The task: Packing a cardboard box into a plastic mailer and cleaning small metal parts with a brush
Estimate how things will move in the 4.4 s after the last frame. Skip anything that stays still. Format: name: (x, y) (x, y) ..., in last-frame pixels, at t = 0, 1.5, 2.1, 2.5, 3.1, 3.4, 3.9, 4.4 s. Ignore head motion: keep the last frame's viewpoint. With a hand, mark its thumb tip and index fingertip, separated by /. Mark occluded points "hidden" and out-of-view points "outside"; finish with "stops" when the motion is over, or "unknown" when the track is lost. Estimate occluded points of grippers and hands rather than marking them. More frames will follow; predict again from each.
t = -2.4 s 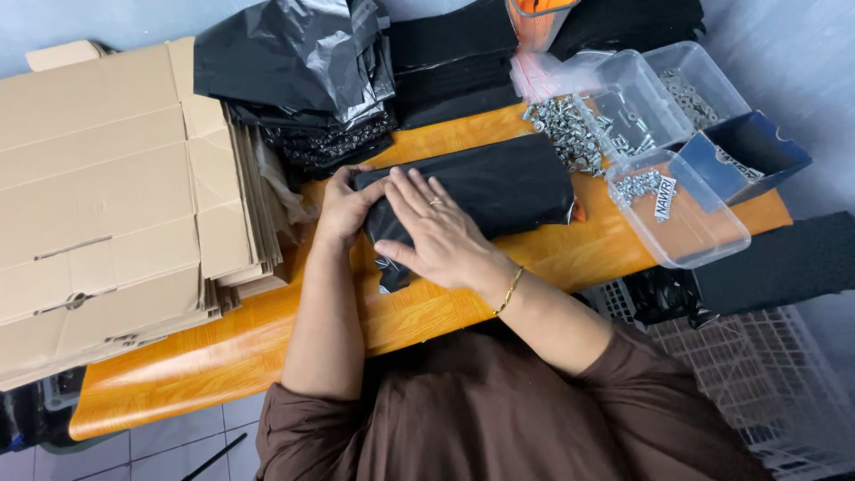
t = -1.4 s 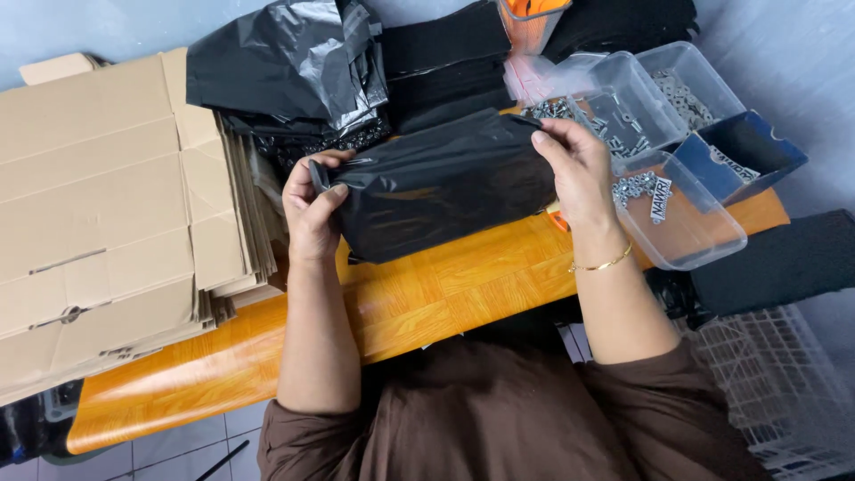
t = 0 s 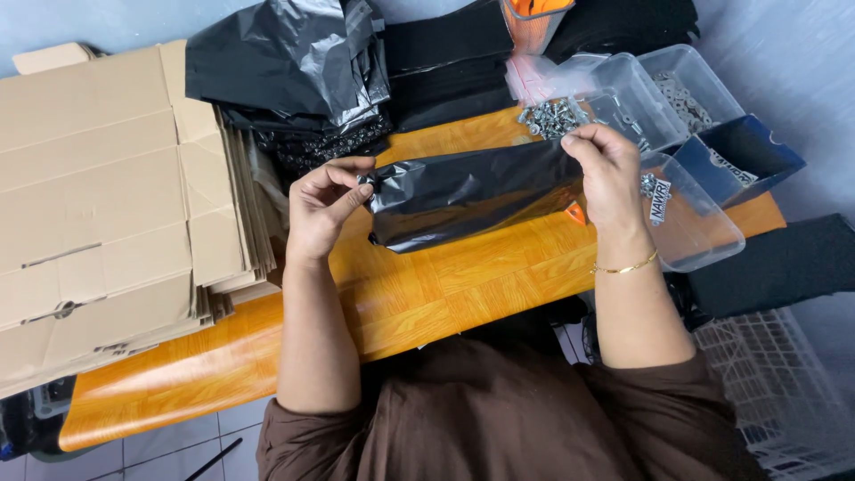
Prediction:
left hand: (374, 190)/(362, 186) (388, 182)/(381, 186) (355, 172)/(363, 189) (337, 165)/(353, 192) (348, 159)/(357, 163) (356, 169)/(352, 167) (390, 217)/(394, 181) (441, 235)/(410, 184)
right hand: (565, 139)/(565, 136) (513, 168)/(516, 111) (527, 133)/(532, 146) (524, 127)/(534, 146) (515, 140)/(530, 141) (521, 143)/(532, 144) (520, 146)/(535, 149) (522, 150)/(532, 155)

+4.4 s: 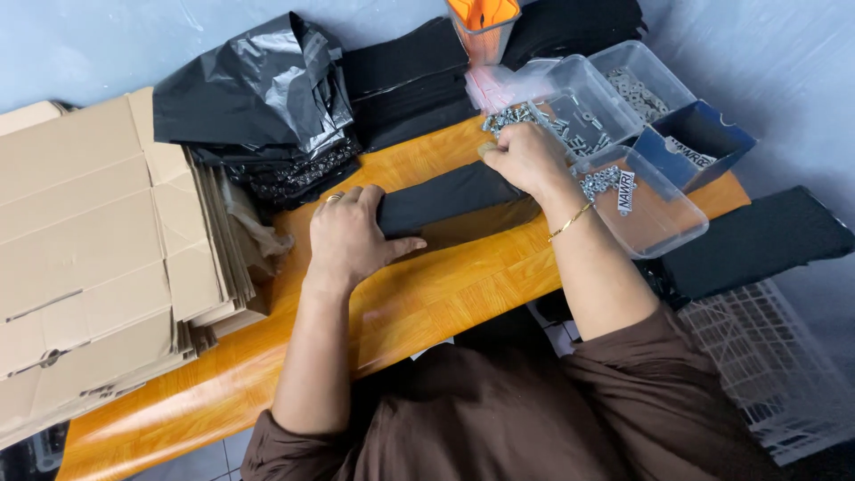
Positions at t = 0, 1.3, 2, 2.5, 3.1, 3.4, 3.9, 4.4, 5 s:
box wrapped in black plastic mailer: (441, 211) (439, 205) (446, 235) (444, 233) (451, 232) (448, 229) (445, 228) (432, 234) (425, 241)
left hand: (415, 248)/(380, 201) (386, 240)/(355, 201) (358, 220)/(326, 239) (434, 236)/(399, 204) (469, 269)/(400, 204) (454, 276)/(387, 201) (460, 284)/(389, 204) (507, 255)/(463, 189) (514, 251)/(470, 179)
right hand: (486, 157)/(497, 161) (509, 218)/(510, 162) (511, 178)/(534, 172) (423, 253)/(443, 202) (483, 234)/(512, 184) (479, 233)/(524, 173) (479, 229)/(525, 169) (495, 211)/(530, 171) (491, 206)/(510, 174)

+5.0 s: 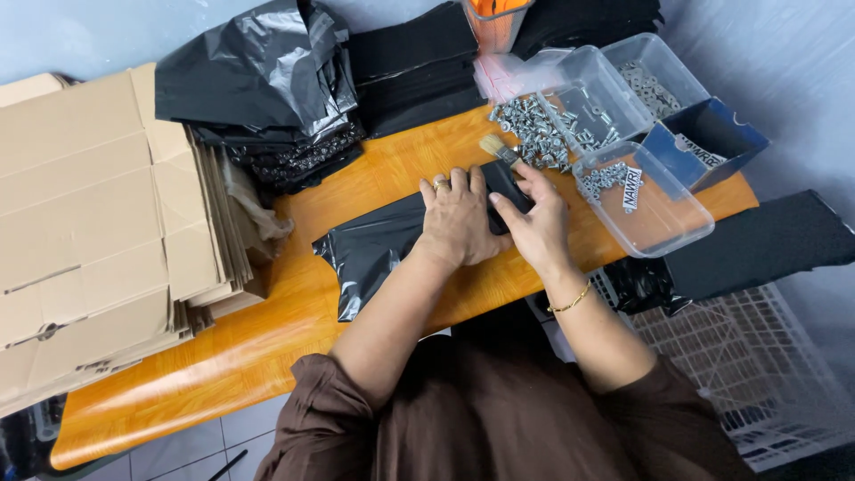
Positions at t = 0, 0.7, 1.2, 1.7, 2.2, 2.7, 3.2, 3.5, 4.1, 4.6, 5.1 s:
box wrapped in black plastic mailer: (425, 230) (433, 228) (432, 223) (433, 222) (433, 221) stops
left hand: (515, 244)/(473, 169) (442, 226)/(382, 191) (449, 245)/(385, 198) (451, 243)/(385, 199) (450, 240)/(385, 197) (447, 248)/(387, 199) (449, 242)/(385, 198) (450, 240)/(386, 197) (446, 246)/(386, 197) (452, 237)/(387, 194) (439, 224)/(387, 193)
right hand: (493, 197)/(514, 165) (513, 186)/(523, 187) (522, 183)/(524, 187) (519, 175)/(538, 154) (492, 207)/(533, 174) (425, 255)/(439, 205) (435, 241)/(456, 186) (445, 231)/(465, 187) (427, 251)/(446, 195) (445, 222)/(469, 172) (443, 222)/(463, 178)

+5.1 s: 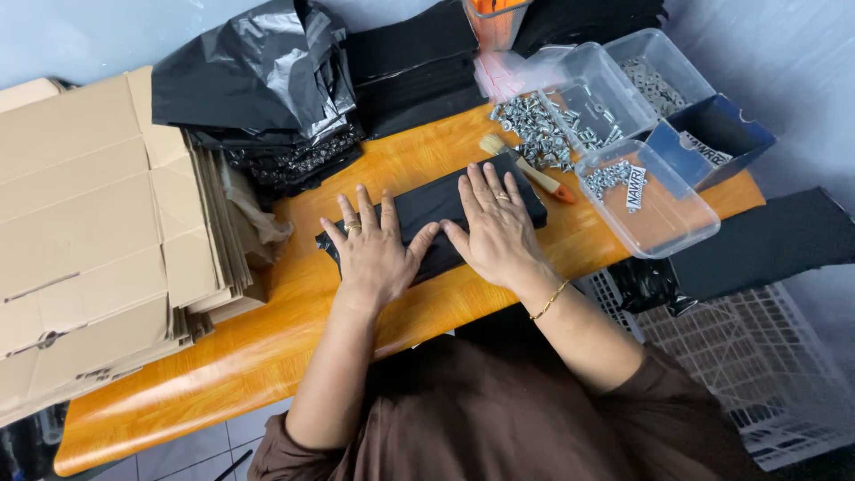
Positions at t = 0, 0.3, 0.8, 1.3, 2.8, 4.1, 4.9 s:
left hand: (438, 228)/(385, 196) (478, 227)/(431, 186) (382, 250)/(331, 225) (442, 232)/(397, 197) (445, 279)/(392, 199) (457, 250)/(393, 201) (405, 216)/(369, 227)
right hand: (443, 225)/(462, 179) (443, 228)/(461, 178) (439, 227)/(461, 179) (439, 226)/(460, 178) (465, 220)/(477, 178) (475, 221)/(494, 179) (506, 234)/(521, 212)

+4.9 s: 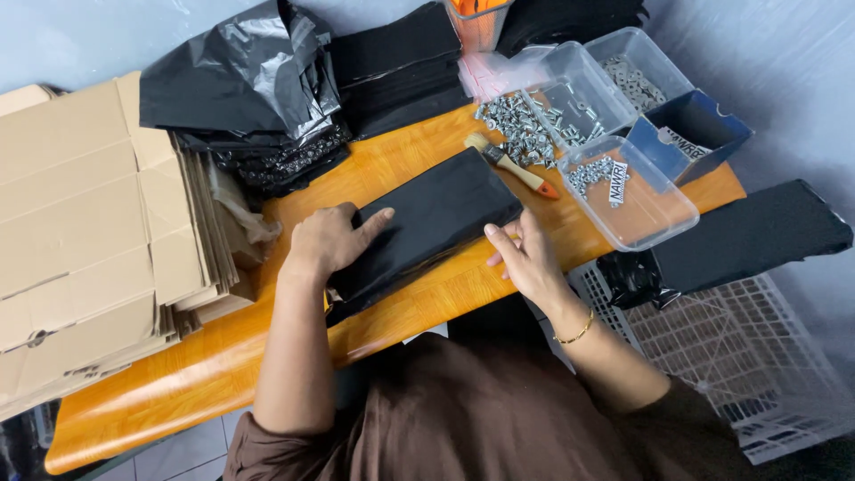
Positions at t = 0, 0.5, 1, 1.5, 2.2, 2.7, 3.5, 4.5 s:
box wrapped in black plastic mailer: (421, 227) (420, 247) (417, 241) (447, 230) (588, 243) (769, 272) (817, 295) (772, 268)
left hand: (391, 212)/(357, 224) (408, 222)/(390, 242) (411, 227)/(410, 235) (437, 243)/(437, 230) (571, 232)/(532, 209) (704, 240)/(680, 261) (721, 311)/(688, 286) (709, 268)/(658, 251)
right hand: (493, 230)/(508, 209) (476, 207)/(491, 198) (482, 215)/(498, 198) (454, 225)/(466, 201) (597, 265)/(624, 229) (772, 281)/(777, 277) (824, 322)/(832, 310) (790, 267)/(776, 281)

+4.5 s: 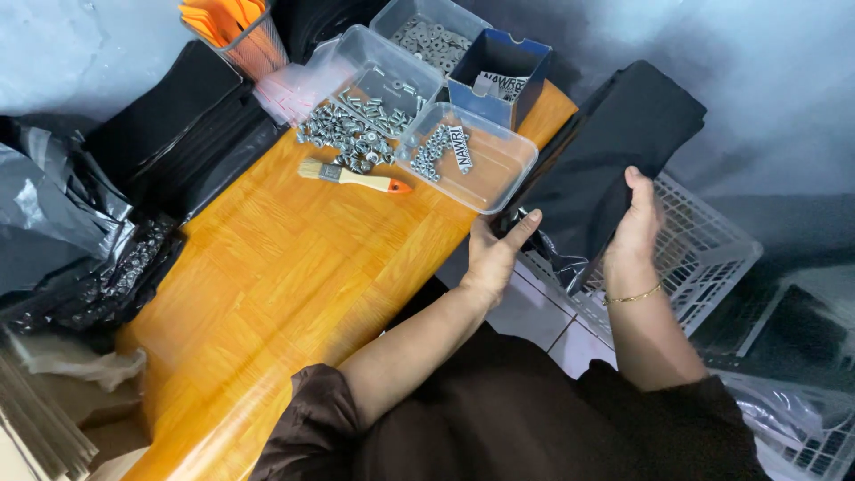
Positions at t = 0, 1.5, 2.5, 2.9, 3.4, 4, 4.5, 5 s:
box wrapped in black plastic mailer: (608, 171) (615, 147) (612, 145) (609, 144) stops
clear plastic tub of nuts with NAWRI label: (466, 158) (466, 158) (466, 158) (453, 152) (448, 156) (442, 175) (440, 164) (436, 163)
left hand: (547, 203)/(512, 196) (539, 207)/(525, 205) (494, 188)/(501, 208) (458, 183)/(493, 215) (463, 186)/(470, 218) (420, 220)/(412, 227) (383, 176)/(377, 172) (379, 163)/(363, 170)
right hand: (626, 160)/(623, 175) (650, 129)/(630, 144) (642, 151)/(633, 143) (624, 146)/(632, 140) (622, 151)/(629, 147) (627, 154)/(626, 145) (633, 155)/(610, 149) (635, 158)/(611, 153)

